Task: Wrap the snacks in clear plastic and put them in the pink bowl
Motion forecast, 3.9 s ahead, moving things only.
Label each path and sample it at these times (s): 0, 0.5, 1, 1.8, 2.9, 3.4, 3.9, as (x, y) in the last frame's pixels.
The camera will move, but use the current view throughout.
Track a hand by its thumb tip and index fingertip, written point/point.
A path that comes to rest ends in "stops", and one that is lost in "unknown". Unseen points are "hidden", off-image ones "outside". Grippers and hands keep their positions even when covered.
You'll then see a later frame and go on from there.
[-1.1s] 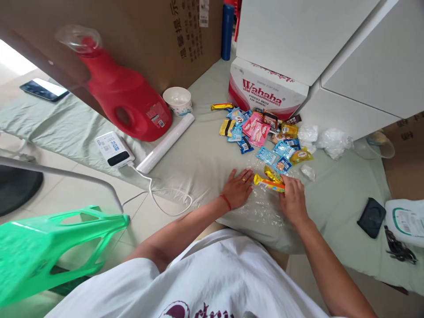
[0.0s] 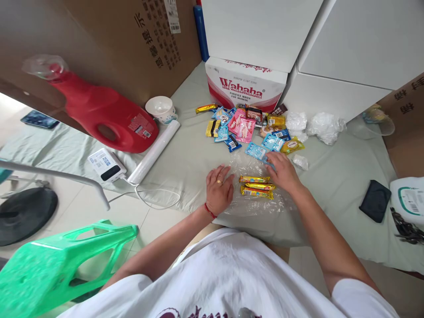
yellow snack bars: (257, 186) (257, 186) (255, 186) (258, 185) (250, 180) (259, 186) (262, 185)
left hand: (231, 184)/(236, 177) (246, 216)/(247, 214) (223, 197)/(224, 190) (254, 199)/(255, 201) (235, 171)/(235, 171) (249, 179)/(252, 179) (250, 181)/(247, 177)
right hand: (265, 166)/(262, 154) (266, 168)/(261, 168) (263, 202)/(254, 199) (269, 199)/(264, 199) (259, 177)/(256, 176) (266, 178)/(264, 170) (270, 193)/(273, 183)

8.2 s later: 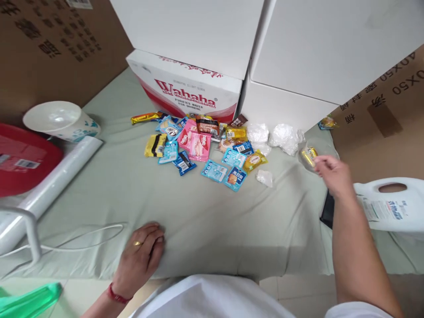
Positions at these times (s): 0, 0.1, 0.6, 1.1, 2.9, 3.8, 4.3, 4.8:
clear plastic wrap sheet: (265, 178) (265, 178) (221, 216) (224, 224) (211, 231) (219, 225) (222, 232) (218, 238)
left hand: (159, 240)/(165, 235) (158, 241)/(164, 237) (212, 232)/(214, 223) (198, 233)/(201, 232) unknown
right hand: (314, 160)/(311, 161) (281, 179)/(281, 175) (217, 229)/(223, 227) (232, 229)/(233, 223) (196, 228)/(192, 227) (254, 274)/(247, 271) (222, 251)/(213, 237) (240, 181)/(229, 173)

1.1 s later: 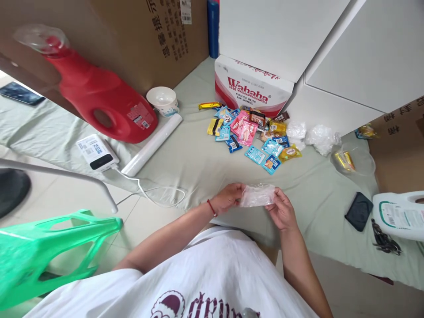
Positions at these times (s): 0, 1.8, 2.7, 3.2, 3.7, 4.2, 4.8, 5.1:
blue snack packets: (263, 159) (263, 159) (263, 159) (263, 159) (261, 160) (261, 154) (259, 153) (256, 192)
right hand: (272, 193)/(270, 192) (243, 187)/(240, 187) (283, 232)/(276, 230) (261, 208)/(255, 197) (276, 164)/(267, 157) (266, 152)/(271, 157) (261, 154)/(263, 151) (259, 188)/(256, 179)

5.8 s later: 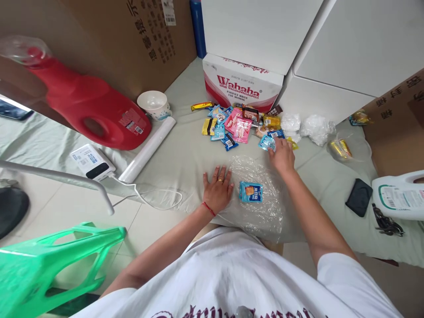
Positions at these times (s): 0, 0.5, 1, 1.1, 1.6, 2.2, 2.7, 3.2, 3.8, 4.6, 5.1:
clear plastic wrap sheet: (255, 196) (255, 196) (253, 193) (252, 194) (254, 187) (256, 186) (251, 187) (253, 190) (264, 199) (256, 191) (370, 140)
blue snack packets: (251, 193) (251, 193) (251, 193) (251, 193) (251, 193) (258, 193) (251, 190) (248, 189) (256, 195) (256, 191) (370, 140)
light blue snack packet: (268, 142) (267, 169) (252, 192) (252, 192) (252, 192) (259, 192) (251, 187) (249, 187) (257, 194) (256, 189) hidden
left hand: (232, 183)/(232, 171) (231, 183)/(232, 171) (222, 218)/(226, 209) (219, 219)/(223, 211) (229, 176)/(229, 178) (251, 193)/(257, 189) (246, 194)/(250, 193) (238, 182)/(236, 182) (253, 192)/(249, 182) (267, 215)/(270, 201) (235, 197)/(238, 186)
right hand: (269, 154)/(270, 147) (272, 159)/(271, 165) (262, 228)/(260, 220) (261, 241)/(255, 231) (279, 198)/(276, 202) (263, 169)/(264, 166) (256, 201)/(248, 197) (254, 204)/(241, 199) (276, 202)/(281, 197) (270, 194)/(261, 194) (373, 143)/(379, 140)

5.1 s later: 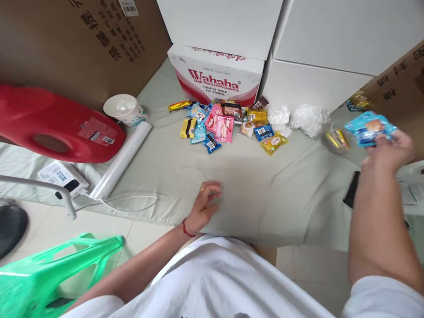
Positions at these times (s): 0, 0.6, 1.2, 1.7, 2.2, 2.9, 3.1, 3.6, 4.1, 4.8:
clear plastic wrap sheet: (370, 129) (354, 135) (343, 139) stops
blue snack packets: (370, 129) (354, 135) (343, 139) stops
clear plastic wrap sheet: hidden hidden (289, 112) (244, 186) (240, 190) (237, 193) (243, 198) (246, 211) (242, 190) (248, 183)
left hand: (217, 207)/(220, 194) (199, 209)/(204, 207) (201, 206)/(204, 207) (233, 190)/(229, 190) (231, 191)/(230, 188) (219, 183)/(216, 185) (216, 182)/(211, 185) (244, 191)/(243, 192) (205, 175)/(203, 178) (252, 187)/(247, 193)
right hand: (373, 132)/(380, 128) (323, 120)/(323, 117) (286, 112)/(286, 113) (248, 190)/(252, 189) (243, 198)/(243, 197) (256, 188)/(259, 189) (256, 189)/(260, 191) (250, 198)/(251, 199) (278, 188)/(280, 187) (251, 222)/(246, 221)

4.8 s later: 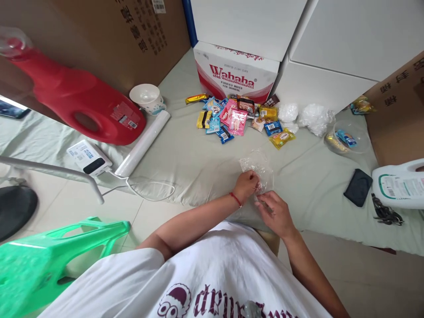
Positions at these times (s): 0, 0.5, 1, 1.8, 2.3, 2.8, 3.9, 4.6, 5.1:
clear plastic wrap sheet: (258, 172) (252, 175) (238, 167) (255, 174) (246, 179) stops
pink snack packets: (234, 117) (234, 117) (234, 117) (234, 117) (234, 117) (232, 114) (244, 175) (250, 174) (249, 175)
left hand: (263, 174)/(257, 180) (235, 166)/(233, 171) (200, 163)/(208, 165) (234, 169)/(239, 172) (232, 175)/(236, 163) (231, 175)/(233, 164) (229, 178)/(231, 166) (229, 178)/(232, 166) (227, 211)/(236, 201)
right hand: (263, 202)/(257, 202) (268, 167)/(269, 171) (263, 173)/(262, 173) (270, 176)/(262, 170) (253, 140)/(252, 144) (231, 113)/(238, 117) (248, 182)/(244, 166) (250, 184)/(245, 163) (269, 199)/(263, 186)

